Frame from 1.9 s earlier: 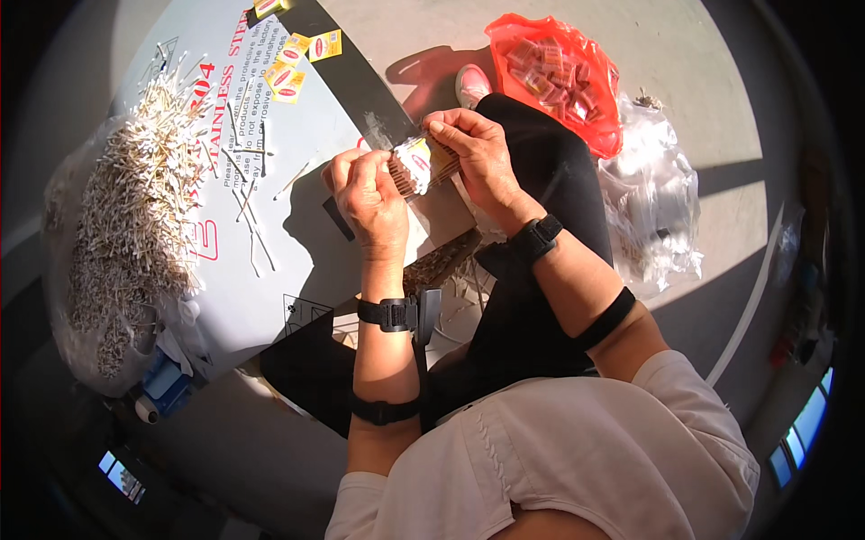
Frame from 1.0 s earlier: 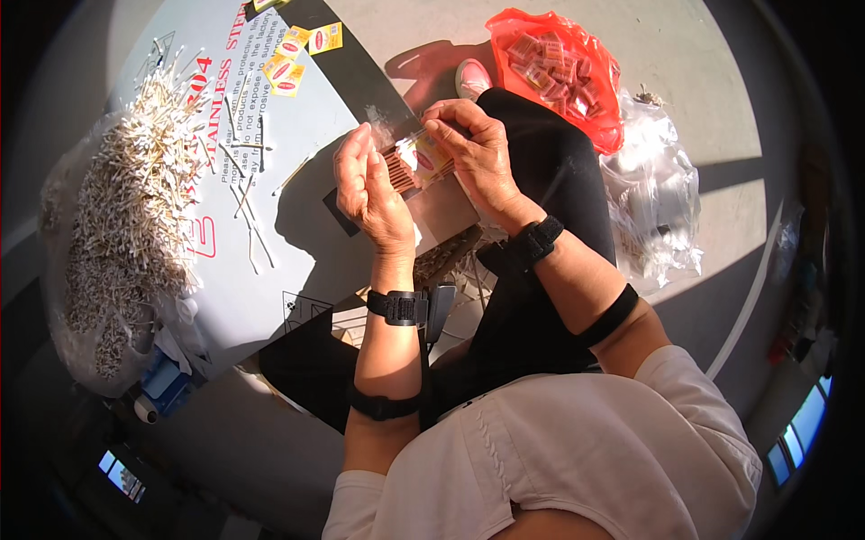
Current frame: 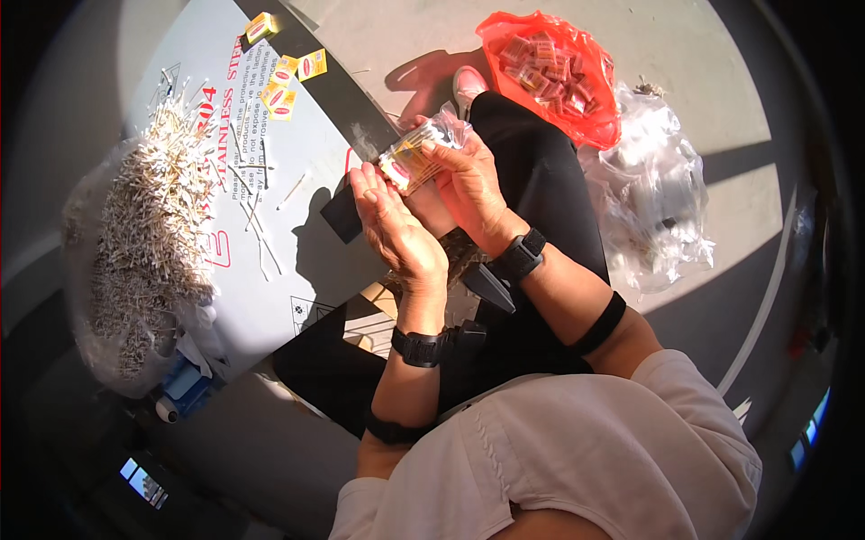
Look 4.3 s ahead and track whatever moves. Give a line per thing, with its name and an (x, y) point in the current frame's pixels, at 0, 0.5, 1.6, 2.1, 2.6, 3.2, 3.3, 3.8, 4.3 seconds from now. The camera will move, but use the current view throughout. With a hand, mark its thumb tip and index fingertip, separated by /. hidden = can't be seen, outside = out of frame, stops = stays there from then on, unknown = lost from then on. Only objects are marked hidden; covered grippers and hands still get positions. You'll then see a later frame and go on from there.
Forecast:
clear plastic packet of cotton swabs with yellow label: (423, 150) (434, 138) (439, 139) (439, 138) (439, 139) (468, 129) (453, 148) (386, 247) (379, 259)
left hand: (365, 192)/(350, 167) (347, 171)/(361, 153) (349, 176)/(378, 161) (340, 175)/(377, 162) (360, 166)/(380, 149) (417, 170)/(397, 135) (418, 181)/(403, 139) (361, 266)/(359, 271) (367, 273)/(361, 259)
right hand: (424, 142)/(433, 112) (410, 149)/(417, 120) (426, 133)/(420, 111) (436, 121)/(433, 104) (428, 128)/(432, 104) (489, 94)/(476, 88) (470, 112)/(451, 115) (405, 223)/(406, 232) (396, 245)/(384, 240)

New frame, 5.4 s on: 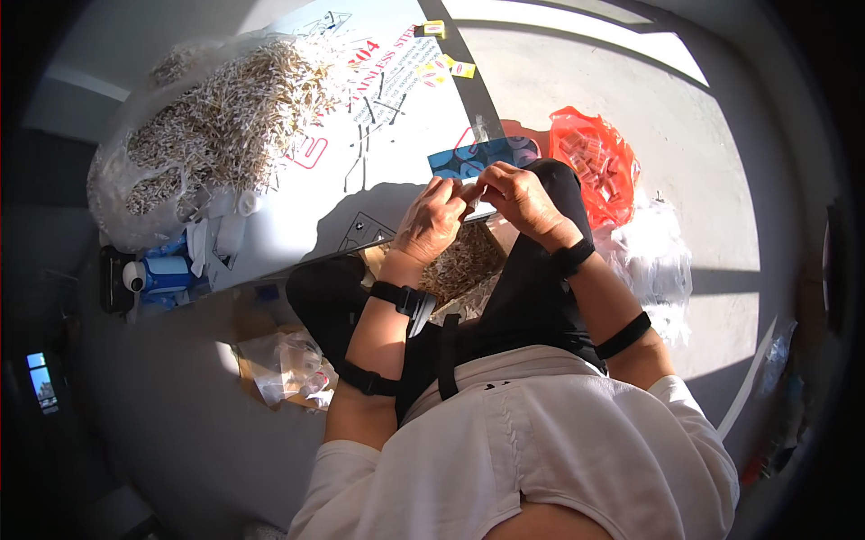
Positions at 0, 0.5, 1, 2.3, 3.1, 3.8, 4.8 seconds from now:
clear plastic packet of cotton swabs with yellow label: (473, 197) (464, 198) (457, 189) (452, 228) (454, 244) (454, 266) (454, 254)
left hand: (456, 209)/(460, 206) (449, 210)/(451, 207) (441, 195)/(438, 202) (436, 220)/(433, 219) (442, 229)/(440, 229) (453, 245)/(435, 247) (446, 234)/(428, 238)
right hand: (484, 193)/(484, 187) (483, 193)/(479, 192) (474, 187)/(469, 182) (456, 222)/(447, 215) (467, 221)/(468, 222) (469, 243)/(480, 242) (466, 238)/(472, 236)

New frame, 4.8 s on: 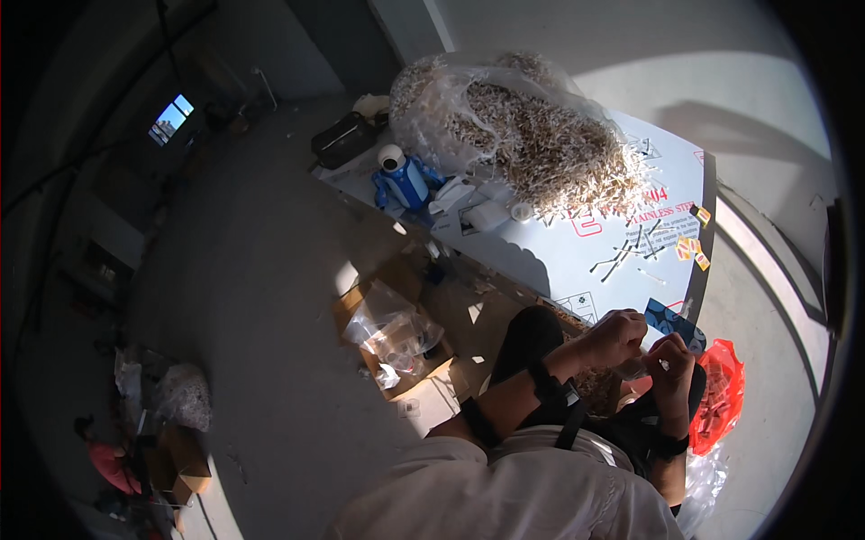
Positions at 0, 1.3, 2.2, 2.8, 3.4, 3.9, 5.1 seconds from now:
clear plastic packet of cotton swabs with yellow label: (634, 364) (640, 358) (646, 341) (642, 348) (632, 357) (637, 368) (637, 377)
left hand: (638, 350)/(630, 342) (642, 343)/(636, 336) (641, 333)/(640, 325) (640, 336)/(641, 330) (633, 338)/(635, 333) (642, 345)/(638, 341) (635, 365)/(638, 354)
right hand: (648, 361)/(653, 361) (656, 351)/(662, 353) (651, 351)/(667, 349) (652, 348)/(657, 345) (646, 346)/(653, 344) (663, 357)/(668, 356) (660, 358)/(667, 361)

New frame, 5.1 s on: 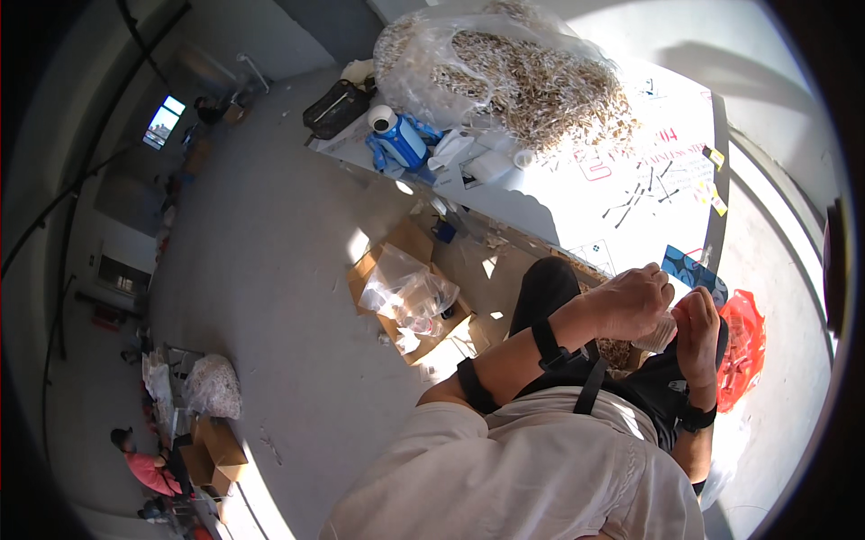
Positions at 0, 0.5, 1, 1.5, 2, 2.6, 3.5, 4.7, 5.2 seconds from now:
clear plastic packet of cotton swabs with yellow label: (655, 329) (654, 305) (662, 287) (648, 276) (651, 279) (650, 282) (651, 280) (677, 265) (679, 276)
left hand: (654, 316)/(656, 304) (638, 265)/(639, 260) (656, 272)/(656, 269) (649, 263)/(650, 262) (645, 269)/(648, 261) (645, 268)/(649, 269) (651, 275)/(653, 268) (673, 276)/(670, 263) (687, 303)/(693, 265)
right hand: (679, 309)/(686, 313) (681, 292)/(686, 296) (658, 297)/(667, 275) (657, 271)/(653, 265) (659, 276)/(657, 269) (658, 275)/(655, 273) (654, 284)/(657, 271) (681, 279)/(687, 265) (676, 293)/(694, 274)

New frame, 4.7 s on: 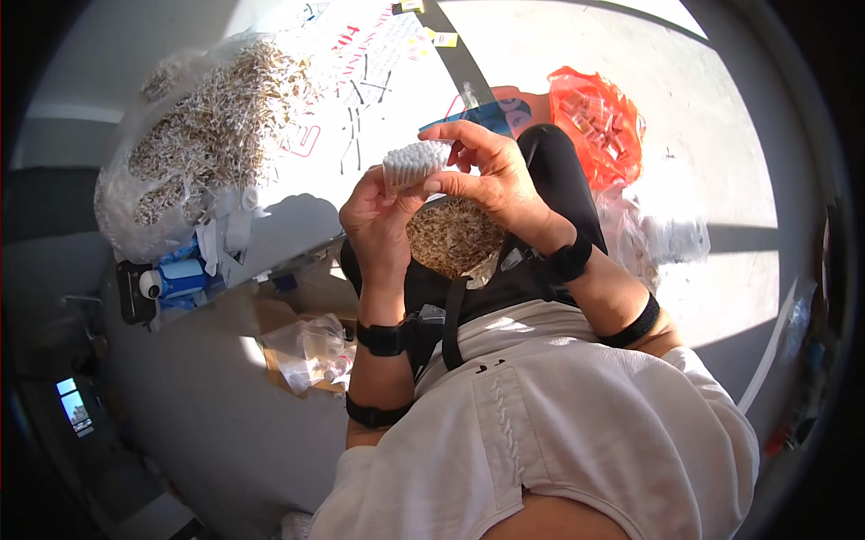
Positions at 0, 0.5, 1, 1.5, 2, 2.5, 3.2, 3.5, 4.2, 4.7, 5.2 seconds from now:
clear plastic packet of cotton swabs with yellow label: (415, 167) (415, 188) (425, 195) (434, 195) (434, 206) (435, 203) (434, 200) (436, 200) (435, 183) stops
left hand: (423, 181)/(411, 170) (453, 201)/(419, 161) (459, 196)/(432, 176) (459, 207)/(435, 178) (470, 209)/(453, 183) (469, 210)/(449, 182) (468, 212)/(451, 175) (470, 210)/(454, 177) (448, 186)/(451, 159) (466, 203)/(457, 165) (464, 200)/(452, 169)
right hand: (428, 181)/(427, 154) (432, 203)/(432, 165) (428, 213)/(422, 181) (435, 211)/(422, 182) (430, 223)/(414, 193) (432, 220)/(415, 188) (434, 208)/(423, 180) (433, 207)/(423, 180) (441, 191)/(431, 165) stops

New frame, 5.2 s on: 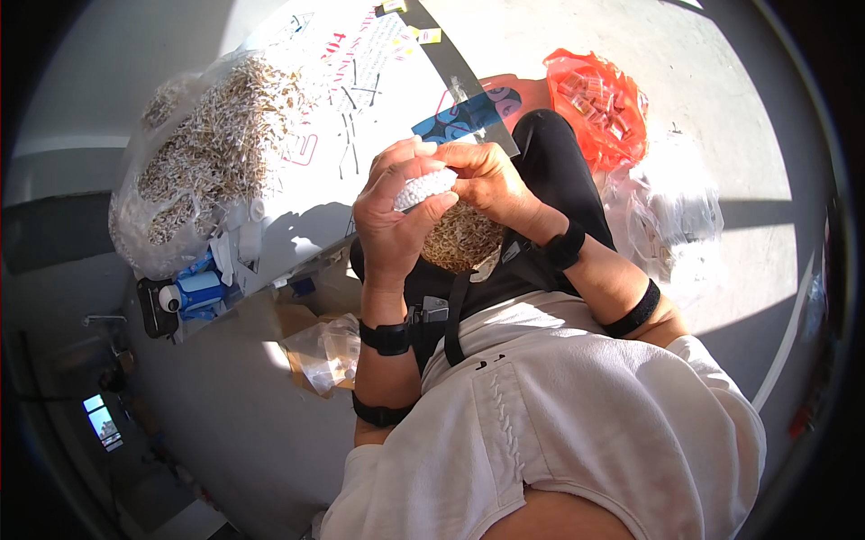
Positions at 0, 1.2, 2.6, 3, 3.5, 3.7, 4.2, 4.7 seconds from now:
left hand: (450, 197)/(434, 168) (410, 194)/(411, 167) (458, 199)/(432, 177) (445, 207)/(424, 175) (458, 209)/(436, 172) (458, 206)/(439, 173) (430, 197)/(412, 167) (426, 183)/(413, 158)
right hand: (431, 189)/(417, 169) (428, 211)/(422, 197) (431, 206)/(417, 184) (433, 207)/(414, 180) (428, 206)/(414, 183) (429, 205)/(413, 183) (432, 200)/(414, 173) (433, 184)/(424, 155)

